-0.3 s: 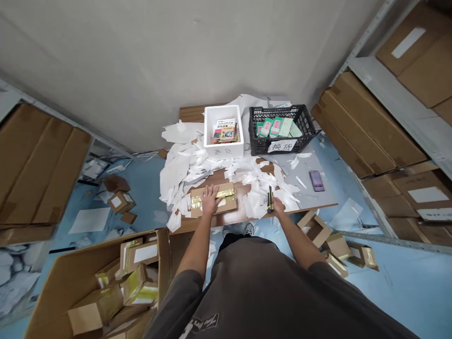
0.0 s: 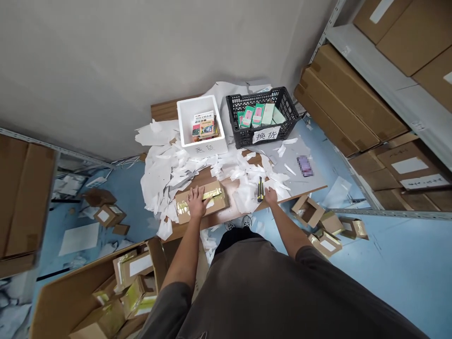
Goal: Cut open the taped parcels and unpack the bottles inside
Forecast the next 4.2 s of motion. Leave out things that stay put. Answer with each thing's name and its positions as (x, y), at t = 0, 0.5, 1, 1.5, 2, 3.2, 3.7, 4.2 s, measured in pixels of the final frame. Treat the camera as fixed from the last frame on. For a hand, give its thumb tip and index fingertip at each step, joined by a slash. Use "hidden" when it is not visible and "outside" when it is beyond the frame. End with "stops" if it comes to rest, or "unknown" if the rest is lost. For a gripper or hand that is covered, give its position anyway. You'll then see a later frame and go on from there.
taped cardboard parcel: (201, 202) (202, 203) (195, 199) (191, 201) (195, 201) (195, 201) stops
green and pink product box: hidden hidden hidden (167, 212) (167, 212) (167, 212) (167, 212) (178, 210)
left hand: (208, 196)/(202, 188) (207, 199)/(200, 189) (187, 208)/(179, 200) (168, 210)/(164, 200) (174, 206)/(176, 197) (189, 228)/(184, 213) (197, 220)/(186, 205) (197, 227)/(188, 216)
right hand: (264, 188)/(265, 190) (215, 206)/(226, 192) (193, 182)/(207, 172) (190, 192)/(202, 179) (206, 200)/(208, 192) (204, 198)/(202, 197) (205, 198)/(208, 191) (198, 211)/(197, 200)

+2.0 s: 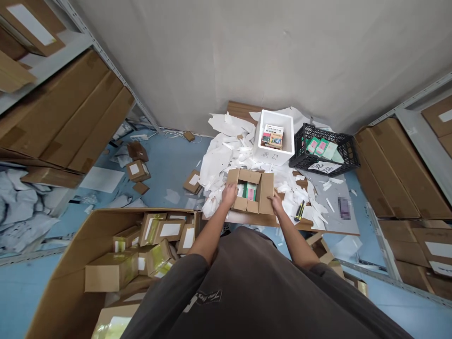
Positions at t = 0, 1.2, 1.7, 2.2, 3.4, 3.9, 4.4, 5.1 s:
taped cardboard parcel: (250, 192) (249, 193) (248, 196) (251, 196) (238, 191) (233, 191) stops
green and pink product box: (250, 192) (250, 192) (250, 192) (251, 194) (242, 182) (285, 193) (285, 199) (288, 204)
left hand: (235, 189)/(237, 182) (239, 213)/(238, 198) (250, 209)/(242, 192) (246, 215)/(240, 203) (234, 211)/(230, 205) (265, 204)/(273, 192) (280, 207)/(275, 197) (280, 203)/(281, 199)
right hand: (265, 196)/(265, 190) (261, 193)/(258, 192) (262, 194)/(264, 189) (247, 202)/(248, 193) (241, 196)/(246, 178) (275, 203)/(282, 184) (292, 200)/(288, 191) (276, 209)/(278, 199)

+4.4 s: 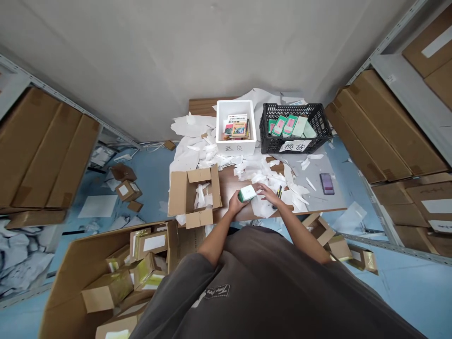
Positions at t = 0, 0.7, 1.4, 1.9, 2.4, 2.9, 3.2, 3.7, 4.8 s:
light blue bottle: hidden hidden hidden hidden (247, 198) (248, 199) (248, 196) (260, 179) (280, 158)
left hand: (250, 201)/(244, 191) (247, 198)/(249, 193) (246, 196)/(247, 191) (243, 200)/(247, 190) (249, 206)/(248, 191) (251, 207)/(249, 193) (252, 205)/(249, 192) (254, 200)/(245, 175) (282, 183)/(269, 158)
right hand: (258, 192)/(255, 183) (247, 204)/(249, 192) (246, 204)/(248, 192) (246, 204)/(249, 191) (254, 197)/(253, 185) (254, 204)/(245, 196) (254, 202)/(245, 193) (266, 173)/(266, 161) (279, 172)/(292, 137)

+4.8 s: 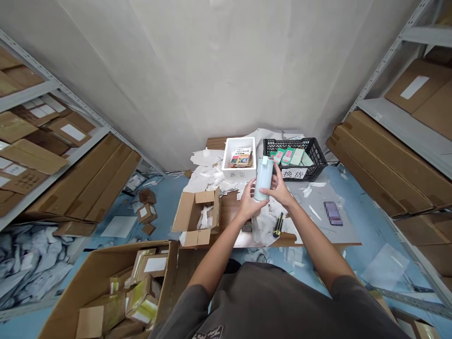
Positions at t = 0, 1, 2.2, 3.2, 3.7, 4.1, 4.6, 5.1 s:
light blue bottle: (263, 179) (264, 180) (255, 184) (242, 209) (239, 209) (240, 210) (241, 211) (246, 216)
left hand: (267, 201)/(255, 179) (266, 201)/(255, 179) (254, 197)/(244, 177) (243, 210)/(243, 198) (239, 209)/(238, 198) (240, 211)/(238, 200) (240, 213)/(238, 202) (248, 220)/(245, 210)
right hand: (260, 190)/(274, 163) (259, 192)/(275, 166) (253, 196)/(263, 169) (251, 222)/(255, 219) (247, 224)/(253, 220) (251, 221)/(254, 220) stops

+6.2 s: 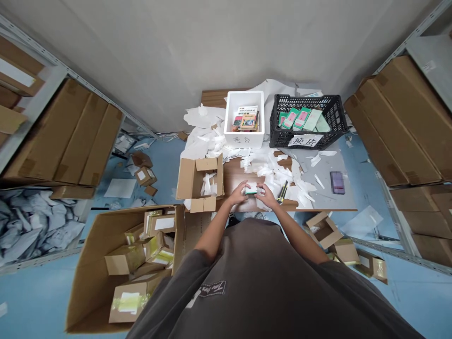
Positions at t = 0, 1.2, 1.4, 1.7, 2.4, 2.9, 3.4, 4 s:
green and pink product box: (251, 190) (249, 181) (249, 180) (245, 176) (307, 118) (324, 119) stops
left hand: (248, 197)/(251, 190) (250, 189)/(244, 174) unknown
right hand: (256, 195)/(256, 188) (250, 186)/(253, 175) (247, 185)/(251, 174) (246, 184)/(247, 169) (315, 130)/(321, 115) (345, 109)/(352, 98) (328, 113)/(312, 117) (214, 186)/(218, 167)

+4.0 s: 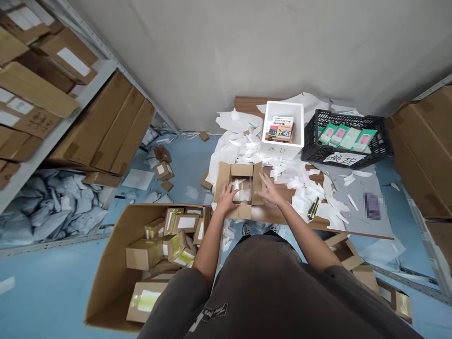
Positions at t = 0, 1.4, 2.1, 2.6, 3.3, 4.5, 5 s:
taped cardboard parcel: (240, 188) outside (440, 306) hidden hidden hidden hidden
small parcel with white label: (186, 223) (186, 223) (186, 223) (186, 223) (186, 223) (185, 225) (174, 239)
left hand: (241, 205)/(239, 192) (412, 284)/(413, 287) (407, 279)/(420, 266) (274, 251)/(268, 234) (183, 281)/(163, 275) (198, 230)/(184, 222) (185, 243)/(167, 234)
right hand: (255, 193)/(259, 174) (429, 308)/(432, 308) outside (319, 249)/(322, 231) (188, 255)/(168, 245) (199, 222)/(183, 223) (188, 230)/(169, 232)

